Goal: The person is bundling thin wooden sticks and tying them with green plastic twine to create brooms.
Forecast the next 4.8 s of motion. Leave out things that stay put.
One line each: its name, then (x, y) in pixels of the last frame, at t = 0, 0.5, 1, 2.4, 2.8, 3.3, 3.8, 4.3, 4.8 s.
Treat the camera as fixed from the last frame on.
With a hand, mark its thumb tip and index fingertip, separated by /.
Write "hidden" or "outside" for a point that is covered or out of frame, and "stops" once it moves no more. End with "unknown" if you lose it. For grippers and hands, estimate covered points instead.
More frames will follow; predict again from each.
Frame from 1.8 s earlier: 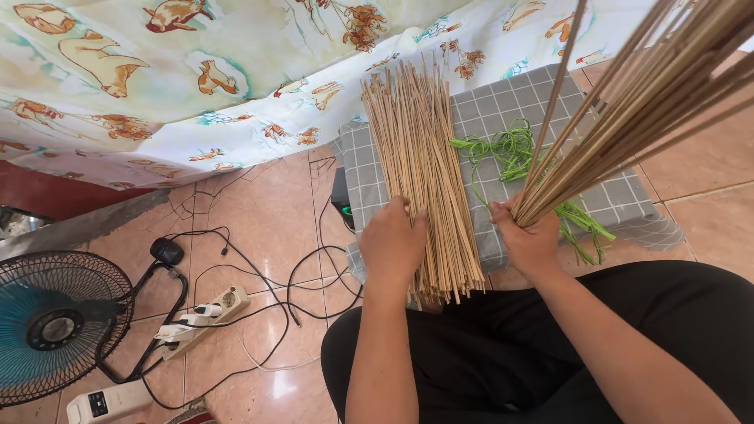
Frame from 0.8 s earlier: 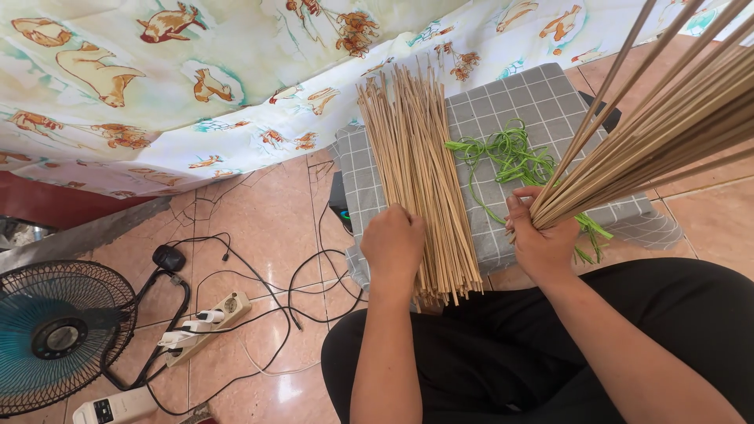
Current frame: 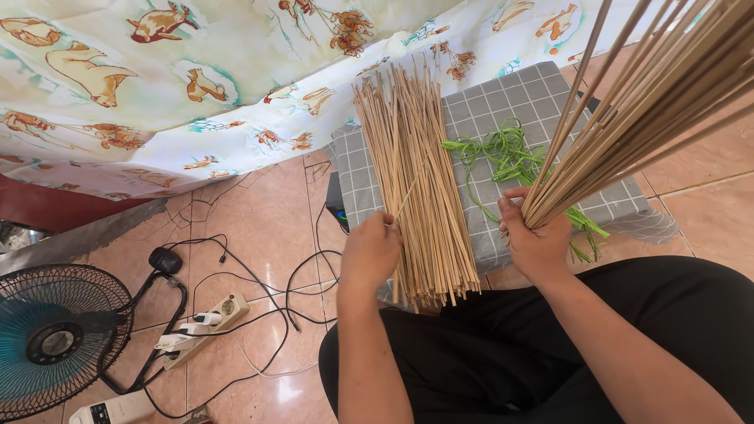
bundle of thin wooden sticks: (624, 120) (610, 114) (573, 113) (521, 114) (549, 110) (520, 102) (536, 105) (319, 124) (297, 139)
single wooden stick: (406, 198) (347, 202) (358, 165) hidden hidden hidden hidden hidden hidden
left hand: (392, 228)/(392, 225) (344, 236)/(347, 239) (384, 185)/(418, 181) (529, 267)/(511, 203) (529, 217)/(510, 200) (531, 206)/(514, 204) (540, 207)/(523, 209) (449, 177)/(455, 204) (447, 183)/(455, 200)
right hand: (503, 199)/(506, 195) (499, 201)/(502, 197) (486, 214)/(485, 212) (494, 215)/(488, 207) (511, 227)/(510, 220) (482, 226)/(486, 217) (464, 236)/(474, 224) (458, 252)/(470, 228) (463, 246)/(480, 225)

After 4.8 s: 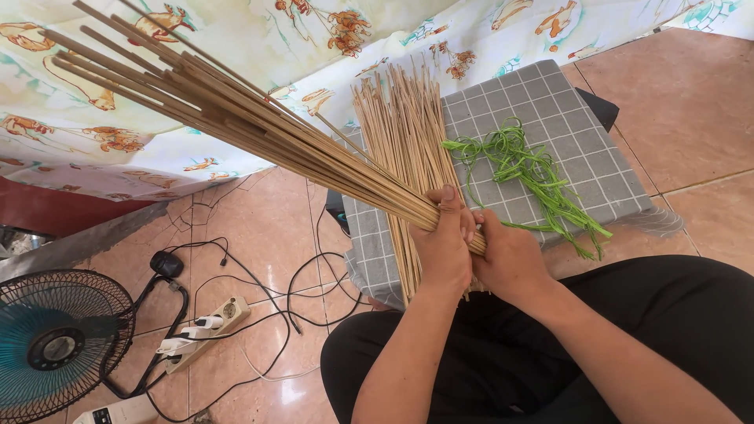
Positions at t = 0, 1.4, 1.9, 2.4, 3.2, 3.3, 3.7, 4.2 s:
bundle of thin wooden sticks: (295, 144) (353, 257) (369, 278) (377, 282) (404, 284) (406, 283) (406, 272) (336, 252)
green plastic twine strand: hidden hidden (555, 209) (532, 215) (465, 220) (468, 213) (459, 227) (473, 197)
left hand: (446, 187)/(454, 205) (448, 206)/(442, 195) (448, 240)/(448, 223) (449, 253)/(456, 229) (472, 258)/(473, 219) (472, 262)/(472, 205) (470, 242)/(479, 224) (419, 186)/(416, 190)
right hand: (464, 250)/(480, 229) (533, 221)/(529, 165) (492, 224)/(500, 224) (533, 190)/(526, 170) (498, 220)/(499, 202) (500, 223)/(505, 195) (498, 238)/(508, 177) (509, 228)/(517, 228)

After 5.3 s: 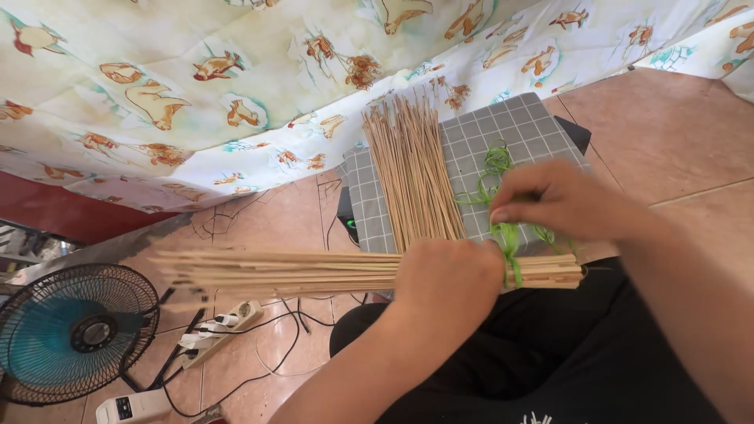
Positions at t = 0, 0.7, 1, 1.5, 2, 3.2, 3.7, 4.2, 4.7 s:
bundle of thin wooden sticks: (371, 271) (399, 277) (327, 280) (356, 293) (406, 288) (347, 289) (326, 297) (425, 299) (461, 313)
green plastic twine strand: (508, 245) (489, 248) (473, 254) (491, 260) (507, 271) (478, 267) (468, 254) (469, 238) (491, 233)
left hand: (483, 259)/(470, 269) (471, 273)/(460, 276) (444, 252)/(437, 258) (461, 266)/(454, 274) (479, 282)/(469, 288) (449, 266)/(444, 273) (440, 253)/(436, 261) (484, 247)/(467, 275) (483, 226)/(490, 211)
right hand: (503, 220)/(500, 221) (505, 279)/(515, 269) (515, 331)/(533, 322) (502, 292)/(494, 280) (512, 301)/(509, 291) (556, 266)/(539, 256) (531, 290)/(530, 294) (500, 277)/(494, 281) (509, 242)/(495, 235)

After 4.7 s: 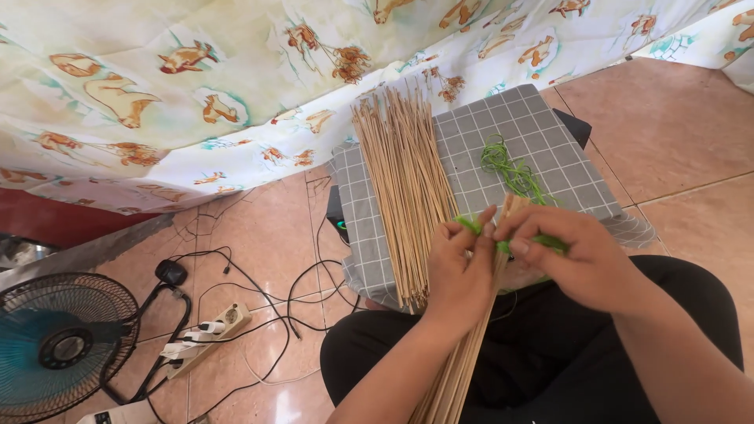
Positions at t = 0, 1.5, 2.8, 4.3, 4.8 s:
bundle of thin wooden sticks: (469, 330) (470, 306) (474, 308) (469, 303) (462, 300)
green plastic twine strand: (501, 241) (496, 216) (478, 231) (474, 230) (473, 228)
left hand: (492, 235)/(499, 217) (491, 232)/(488, 225) (489, 230)/(487, 224) (478, 232)/(483, 218) (460, 216)/(468, 220)
right hand: (520, 252)/(505, 243) (497, 218)/(503, 207) (500, 224)/(495, 217) (485, 250)/(486, 227) (500, 240)/(502, 243)

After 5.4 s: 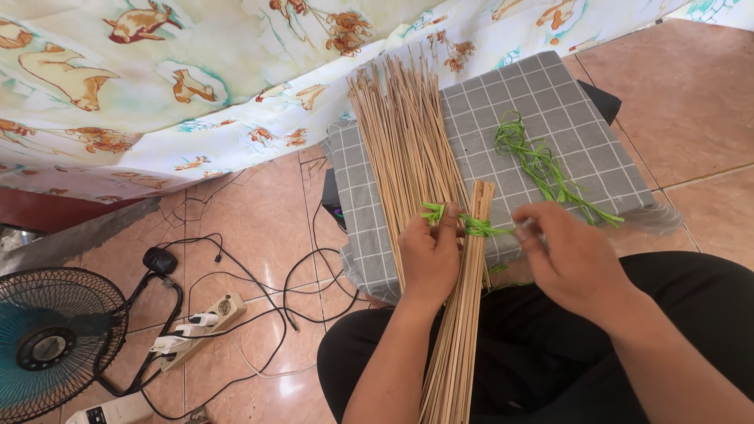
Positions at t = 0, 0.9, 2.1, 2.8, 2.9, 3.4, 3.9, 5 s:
bundle of thin wooden sticks: (462, 312) (463, 312) (626, 123) (575, 114) (574, 109) (575, 128) stops
green plastic twine strand: (475, 225) (475, 225) hidden (617, 182) (618, 185) (631, 209) stops
green plastic twine strand: (501, 273) (501, 273) (501, 273) (501, 273) (501, 273) (501, 273) (558, 272) (553, 147)
left hand: (455, 210)/(460, 215) (455, 207)/(462, 218) (412, 198)/(416, 185) (448, 207)/(435, 192) (463, 213)/(443, 193) (475, 224)/(446, 197) (471, 223)/(446, 196) (434, 216)/(408, 196)
right hand: (525, 237)/(524, 215) (501, 232)/(490, 229) (668, 202)/(709, 180) (582, 180)/(612, 145) (589, 176)/(614, 144) (478, 307)/(493, 297) (461, 306)/(477, 286) (558, 186)/(546, 144)

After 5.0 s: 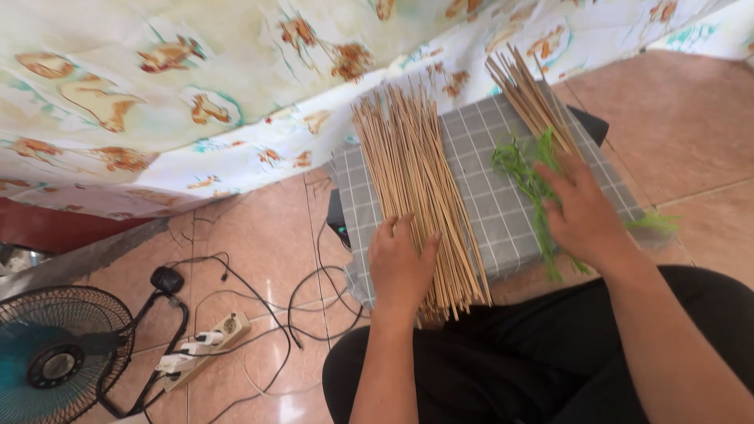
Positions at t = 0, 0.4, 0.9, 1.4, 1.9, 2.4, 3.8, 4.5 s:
left hand: (435, 234)/(410, 215) (433, 238)/(419, 227) (440, 243)/(432, 238) (445, 247)/(436, 240) (449, 247)/(437, 235) (450, 245)/(441, 234) (448, 248)/(444, 237) (447, 250)/(444, 241)
right hand: (551, 207)/(539, 168) (489, 239)/(495, 214) (458, 270)/(473, 237) (456, 279)/(465, 239) (465, 271)/(473, 235) (463, 273)/(471, 231) (466, 281)/(477, 250) (477, 282)/(474, 251)

